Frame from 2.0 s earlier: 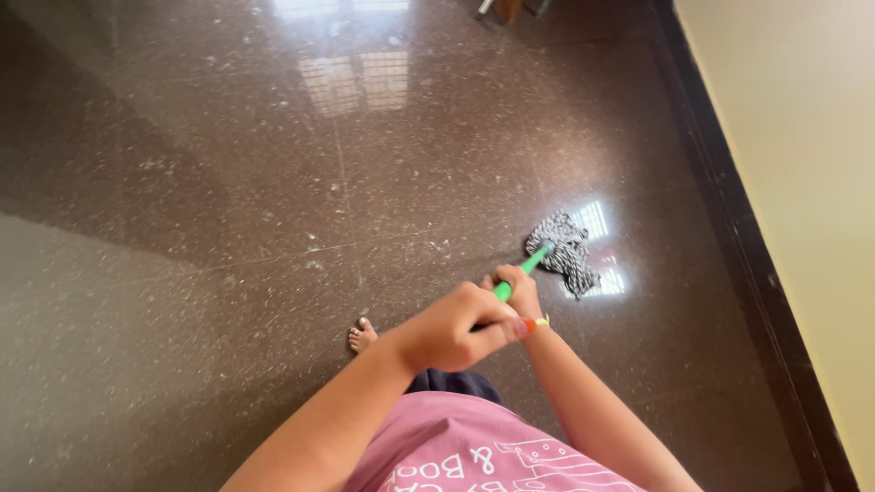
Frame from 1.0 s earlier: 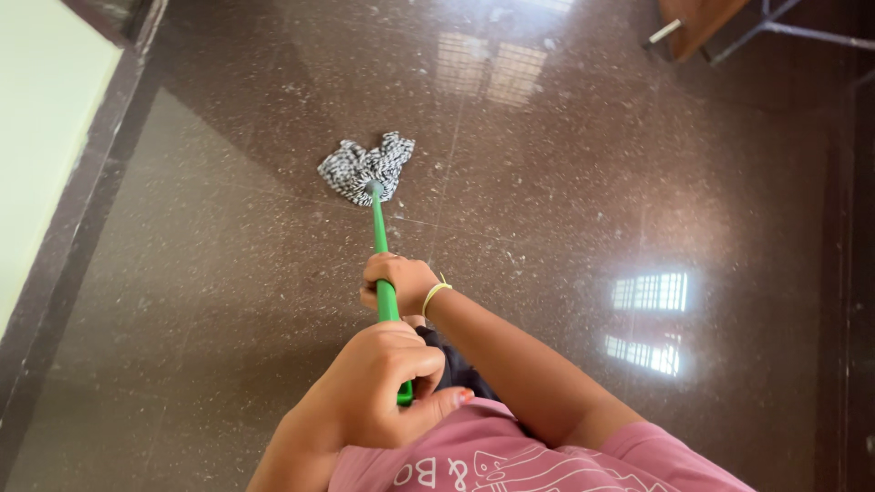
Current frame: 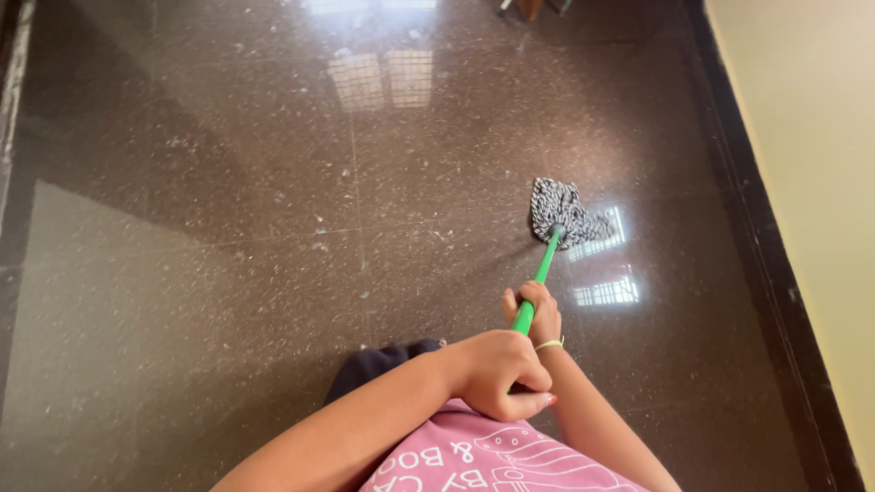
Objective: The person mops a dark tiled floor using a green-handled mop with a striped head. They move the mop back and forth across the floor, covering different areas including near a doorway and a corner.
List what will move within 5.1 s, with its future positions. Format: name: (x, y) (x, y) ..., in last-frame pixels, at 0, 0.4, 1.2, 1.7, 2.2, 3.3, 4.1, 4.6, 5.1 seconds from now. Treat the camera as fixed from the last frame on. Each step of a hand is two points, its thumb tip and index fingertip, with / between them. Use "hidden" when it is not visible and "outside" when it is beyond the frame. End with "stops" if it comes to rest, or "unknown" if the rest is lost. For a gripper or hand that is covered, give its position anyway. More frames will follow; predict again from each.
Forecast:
green-handled mop with striped head: (551, 251) (507, 256) (139, 357) (207, 335) (444, 309) (218, 328) (241, 331) (482, 322) (459, 337)
left hand: (542, 404)/(506, 398) (485, 402)/(447, 400) outside outside (359, 452)/(338, 455) outside outside (417, 459)/(391, 461) (370, 423)/(365, 435)
right hand: (507, 294)/(521, 305) (463, 297)/(476, 304) (196, 428)/(213, 418) (206, 399)/(228, 389) (400, 352)/(415, 354) (222, 417)/(253, 395) (227, 386)/(262, 382) (438, 353)/(457, 360) (411, 343)/(427, 349)

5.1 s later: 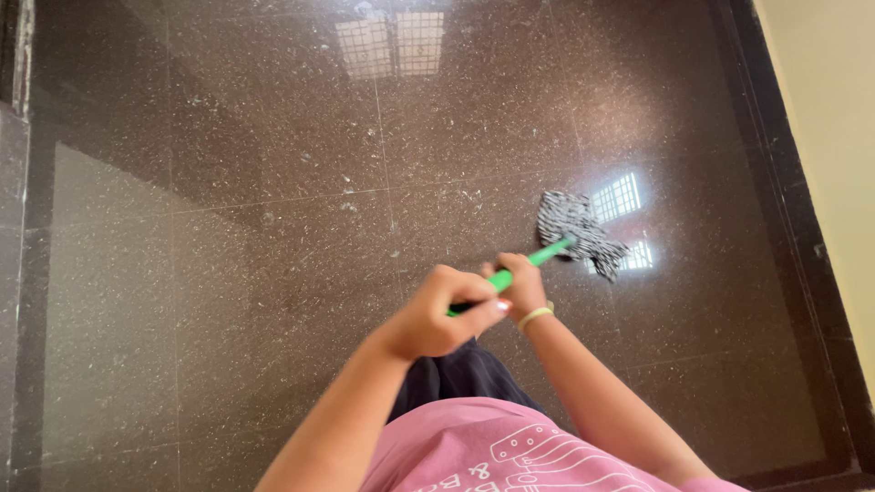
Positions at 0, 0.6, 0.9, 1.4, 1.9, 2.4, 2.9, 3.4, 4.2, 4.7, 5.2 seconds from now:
green-handled mop with striped head: (552, 250) (317, 256) (269, 288) (378, 221) (552, 237) (482, 241) (275, 315) (319, 344) (695, 390) (614, 379) (384, 437)
left hand: (497, 312)/(489, 325) (343, 432)/(304, 461) (364, 469)/(319, 487) (434, 391)/(397, 388) (506, 366)/(481, 376) (421, 371)/(407, 378) outside outside outside outside outside
right hand: (484, 270)/(499, 277) (311, 347)/(328, 325) (299, 372)/(315, 352) (371, 294)/(390, 285) (491, 304)/(508, 303) (427, 303)/(443, 299) (293, 393)/(301, 374) (303, 391)/(321, 379) (605, 392)/(618, 398) (542, 392)/(559, 397) (401, 465)/(413, 453)

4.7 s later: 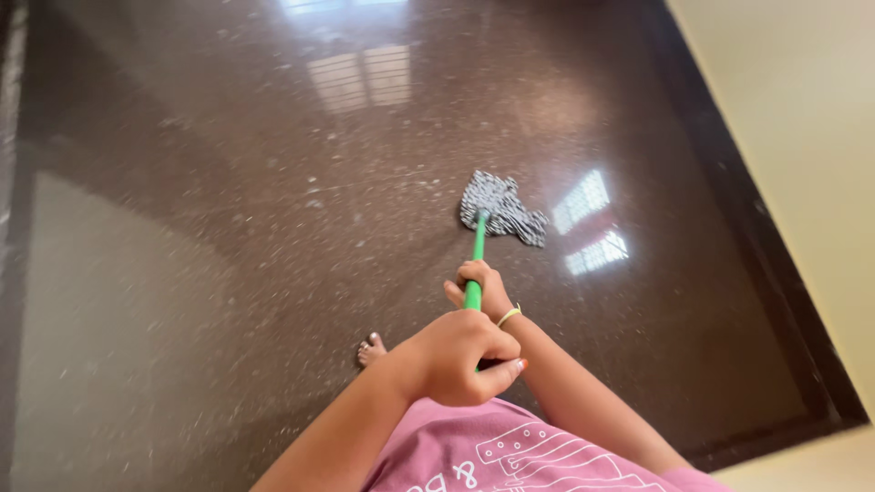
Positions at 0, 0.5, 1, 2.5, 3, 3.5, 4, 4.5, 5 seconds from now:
green-handled mop with striped head: (480, 234) (272, 289) (298, 290) (451, 247) (278, 286) (286, 294) (458, 248) (467, 272) (309, 251)
left hand: (516, 370)/(482, 375) (414, 387)/(382, 411) (398, 435)/(350, 424) (484, 356)/(463, 369) (407, 392)/(365, 416) (326, 398)/(306, 416) (467, 369)/(445, 374) (419, 324)/(401, 343) (387, 383)/(361, 402)
right hand: (448, 288)/(463, 290) (314, 353)/(326, 344) (311, 353)/(328, 344) (439, 292)/(452, 293) (327, 341)/(336, 332) (318, 333)/(318, 327) (444, 303)/(457, 300) (435, 302)/(441, 295) (339, 329)/(351, 316)

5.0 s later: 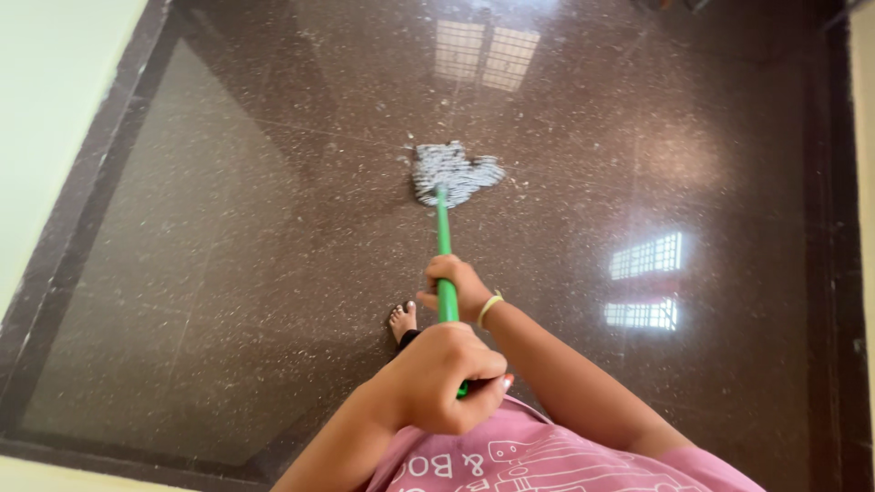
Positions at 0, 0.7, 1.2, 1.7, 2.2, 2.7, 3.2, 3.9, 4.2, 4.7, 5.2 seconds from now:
green-handled mop with striped head: (443, 219) (433, 257) (641, 323) (637, 389) (405, 330) (240, 401) (427, 352) (632, 473) (562, 418) (305, 392) (256, 445)
left hand: (502, 386)/(469, 391) (551, 421)/(515, 420) outside outside outside outside outside outside outside outside outside
right hand: (423, 297)/(439, 290) (421, 312)/(437, 310) (566, 368)/(582, 375) (552, 386)/(565, 401) (372, 375)/(388, 375) (248, 444)/(267, 435) (393, 378)/(411, 382) (543, 453)/(553, 471) (473, 404)/(493, 414) (299, 441)/(319, 435) (261, 475)/(288, 465)

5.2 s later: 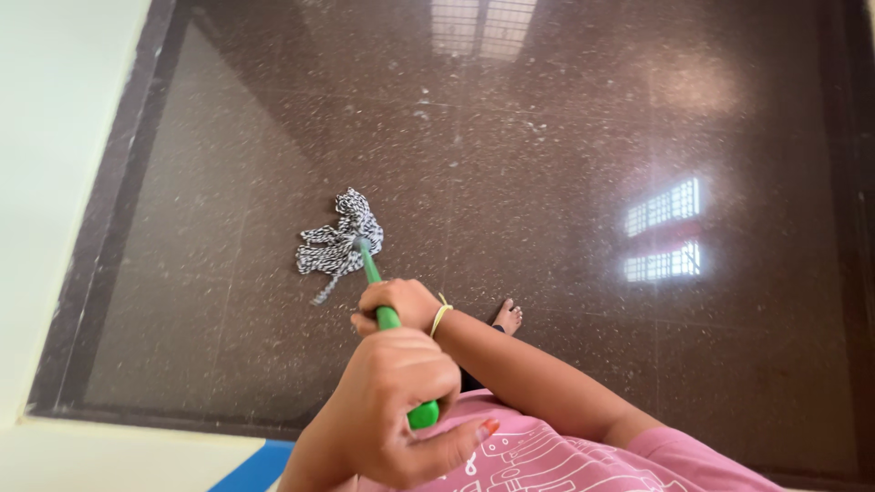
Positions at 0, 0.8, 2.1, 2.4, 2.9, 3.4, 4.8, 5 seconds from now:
green-handled mop with striped head: (368, 258) (657, 278) (318, 268) (353, 270) (577, 311) (724, 474) (439, 390) (508, 397)
left hand: (480, 430)/(426, 416) (627, 438)/(593, 417) (419, 440)/(385, 450) (450, 451)/(404, 450) outside outside outside outside
right hand: (358, 324)/(379, 319) (579, 318)/(591, 328) (353, 341)/(359, 331) (374, 331)/(381, 321) (531, 353)/(544, 349) (620, 446)/(636, 457) (426, 423)/(446, 418) (474, 417)/(496, 417)

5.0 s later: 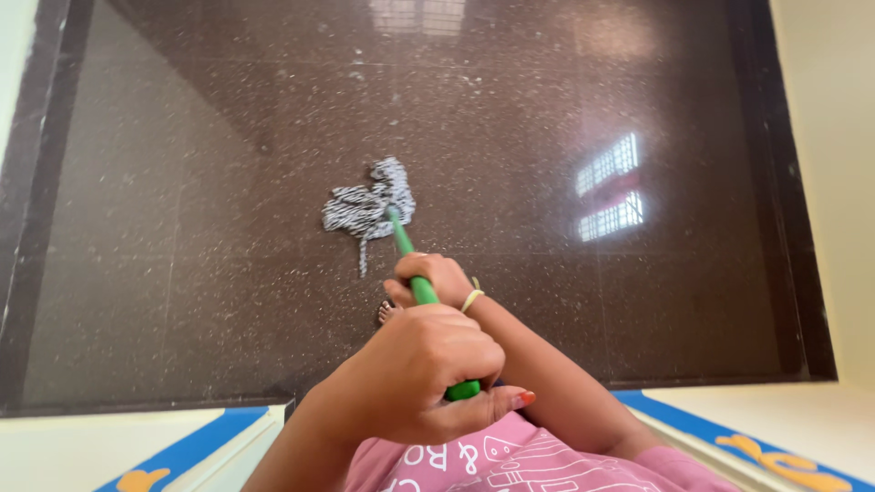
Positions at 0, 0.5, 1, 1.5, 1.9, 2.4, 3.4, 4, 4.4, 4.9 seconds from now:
green-handled mop with striped head: (399, 231) (593, 284) (618, 342) (602, 316) (495, 204) (325, 210) (628, 311) (529, 241) (353, 210) (290, 266)
left hand: (519, 407)/(455, 394) (574, 458)/(535, 441) (588, 294)/(576, 281) (548, 279)/(514, 291) (503, 281)/(458, 301) (372, 259)/(350, 297) (623, 350)/(593, 357) (496, 271)/(458, 291) (420, 335)/(367, 354) (447, 329)/(399, 339)
right hand: (390, 288)/(413, 289) (523, 324)/(540, 331) (539, 307)/(551, 306) (526, 297)/(533, 298) (453, 246)/(466, 246) (321, 237)/(326, 244) (576, 309)/(579, 304) (476, 246)/(481, 241) (357, 236)/(358, 240) (320, 309)/(320, 292)

